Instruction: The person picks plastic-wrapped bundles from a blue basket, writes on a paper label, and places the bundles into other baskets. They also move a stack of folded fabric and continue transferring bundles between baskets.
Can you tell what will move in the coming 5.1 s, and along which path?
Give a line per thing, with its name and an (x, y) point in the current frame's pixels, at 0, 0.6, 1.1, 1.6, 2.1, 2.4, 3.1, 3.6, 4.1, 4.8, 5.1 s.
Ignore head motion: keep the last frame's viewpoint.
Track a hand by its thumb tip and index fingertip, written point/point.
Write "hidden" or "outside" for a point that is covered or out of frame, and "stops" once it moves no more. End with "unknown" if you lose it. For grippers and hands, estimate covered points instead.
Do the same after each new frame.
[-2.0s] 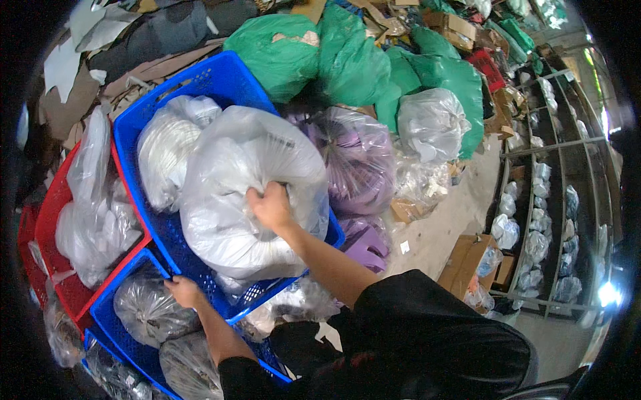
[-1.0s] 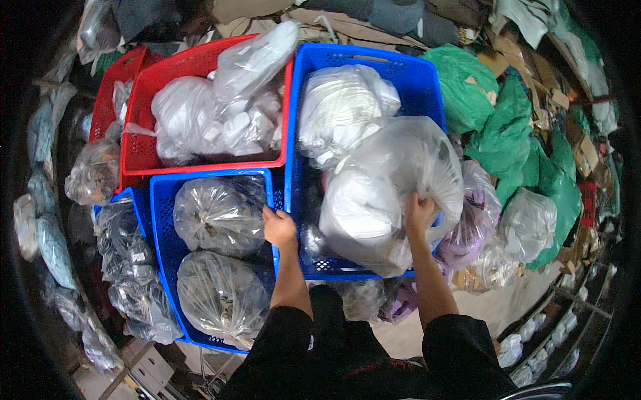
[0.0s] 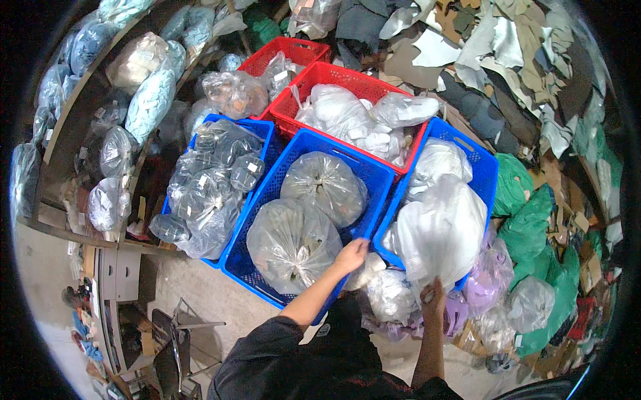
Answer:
large clear bag of white insoles: (441, 232) (429, 228) (426, 215) (351, 182) (353, 108) stops
small clear bag of white pieces: hidden hidden hidden hidden (464, 206) (464, 206) (464, 206) (462, 205) (454, 184) (388, 131) (388, 131)
left hand: (368, 246)/(367, 241) (434, 225)/(418, 231) (413, 210)/(416, 202) (324, 34)/(329, 37) (324, 129)/(326, 135) (370, 203)/(361, 210) (395, 207)/(376, 200) stops
right hand: (438, 277)/(431, 282) (412, 281)/(410, 297) (433, 269)/(436, 269) (414, 64)/(423, 76) (436, 146)/(435, 137) (437, 299)/(435, 298) (438, 206)/(455, 202) (445, 224)/(462, 214) (459, 188)/(463, 192) (388, 252)/(399, 241) (408, 251)/(409, 250)

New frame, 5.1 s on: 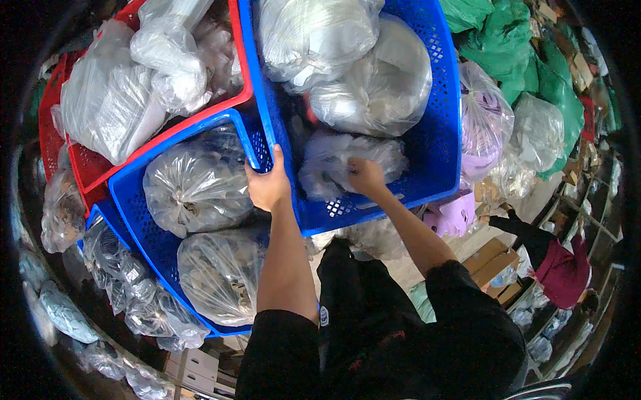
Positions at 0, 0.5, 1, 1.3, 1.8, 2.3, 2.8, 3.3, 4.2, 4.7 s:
clear bag of grey-white insoles: (353, 165) (388, 160) (176, 48) stops
clear bag of stacked white pads: (376, 85) (376, 85) (376, 85) (376, 85) (376, 85) (377, 94) (401, 86) (383, 120) (346, 153) (346, 153)
clear bag of cream-white insoles: (319, 35) (319, 35) (319, 35) (319, 35) (319, 35) (319, 35) (319, 35) (319, 35) (319, 35) (326, 14)
left hand: (279, 148)/(249, 160) (284, 147)/(251, 159) (283, 147)/(252, 159) (282, 147)/(250, 159) (278, 148)/(247, 161) (276, 146)/(245, 162) (269, 150)/(244, 164) (257, 149)/(239, 161) (253, 157)/(230, 169) (313, 72)/(289, 59)
right hand: (351, 174)/(352, 168) (479, 145)/(501, 151) (69, 86)/(67, 48) (371, 47)/(377, 30) (390, 57)/(431, 47) (401, 74)/(423, 73) (392, 98)/(425, 88) (358, 136)/(375, 135) (436, 76)/(442, 90) (435, 79)/(443, 96)

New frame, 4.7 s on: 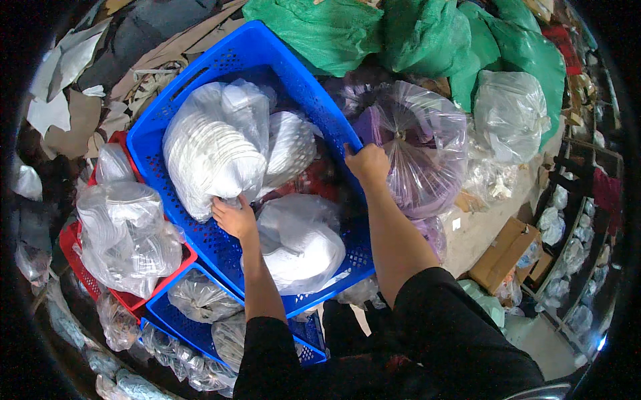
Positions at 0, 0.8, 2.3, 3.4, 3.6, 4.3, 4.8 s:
clear bag of cream-white insoles: (215, 148) (218, 145) (259, 179) (281, 162) (270, 163) (234, 158) (234, 158)
left hand: (238, 195)/(214, 196) (237, 196)/(228, 202) (343, 231)/(340, 231) (358, 219)/(355, 216) (343, 234)/(339, 218) (365, 350)/(366, 343) unknown
right hand: (346, 147)/(365, 156) (346, 147)/(365, 156) (349, 146)/(370, 154) (357, 154)/(371, 153) (346, 146)/(363, 150) (449, 255)/(451, 248) (453, 276)/(451, 273)

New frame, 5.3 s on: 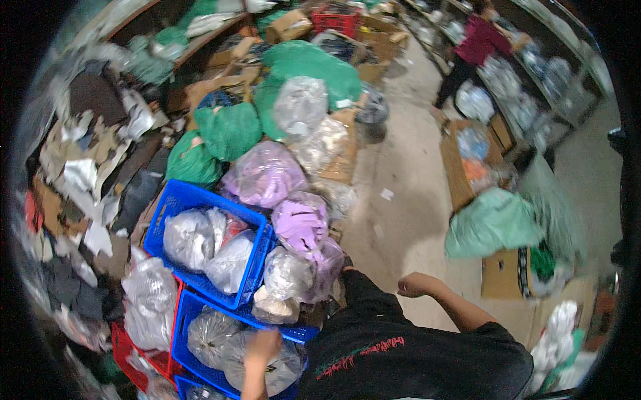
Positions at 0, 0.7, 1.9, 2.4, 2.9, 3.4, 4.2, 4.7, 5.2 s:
left hand: (281, 341)/(279, 339) (322, 364)/(323, 361) (330, 344)/(337, 349) (328, 273)/(332, 281) (363, 165)/(368, 173) (388, 105)/(384, 112) (402, 61)/(402, 64) (419, 50)/(416, 53) (410, 37)/(406, 39)
right hand: (397, 295)/(401, 292) (429, 377)/(427, 378) (437, 354)/(427, 352) (443, 289)/(439, 293) (458, 172)/(455, 177) (454, 121)/(451, 128) (442, 72)/(443, 75) (449, 57)/(453, 62) (437, 43)/(440, 47)

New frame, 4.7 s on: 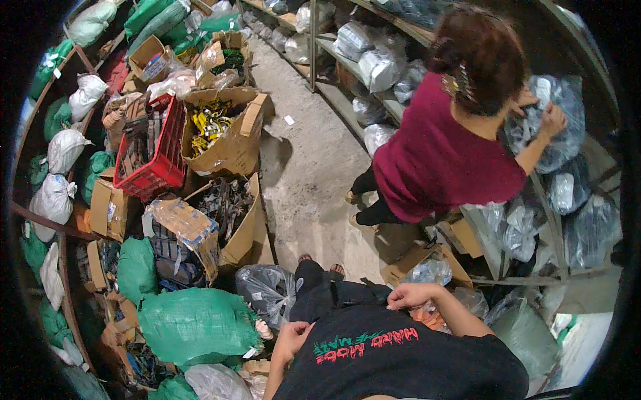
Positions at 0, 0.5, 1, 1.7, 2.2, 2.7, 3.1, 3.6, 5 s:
left hand: (313, 325)/(309, 332) (272, 251)/(266, 262) (247, 216)/(241, 220) (272, 237)/(276, 234) (334, 304)/(325, 293) (388, 344)/(388, 338) (424, 366)/(422, 363) outside outside
right hand: (386, 310)/(396, 313) (343, 247)/(353, 253) (311, 225)/(321, 235) (335, 291)/(335, 297) (359, 368)/(352, 367) outside/(362, 397) outside outside unknown

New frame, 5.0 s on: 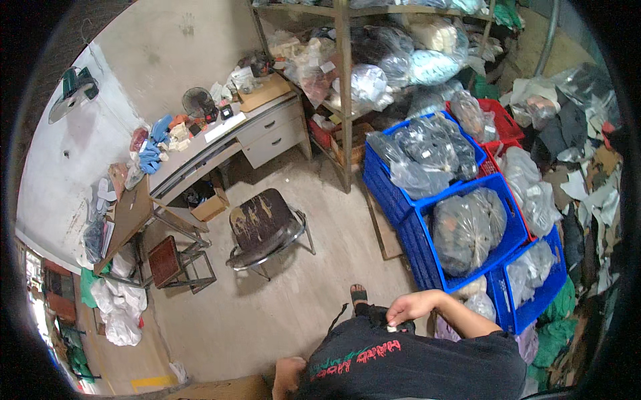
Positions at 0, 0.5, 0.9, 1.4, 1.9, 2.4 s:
left hand: (308, 372)/(306, 368) (276, 361)/(275, 359) (222, 347)/(223, 345) (185, 317)/(188, 325) (180, 282)/(180, 280) (171, 242)/(172, 244)
right hand: (389, 329)/(399, 329) (306, 311)/(314, 311) (241, 305)/(246, 305) (200, 275)/(206, 277) (218, 259)/(221, 260) (234, 231)/(234, 230)

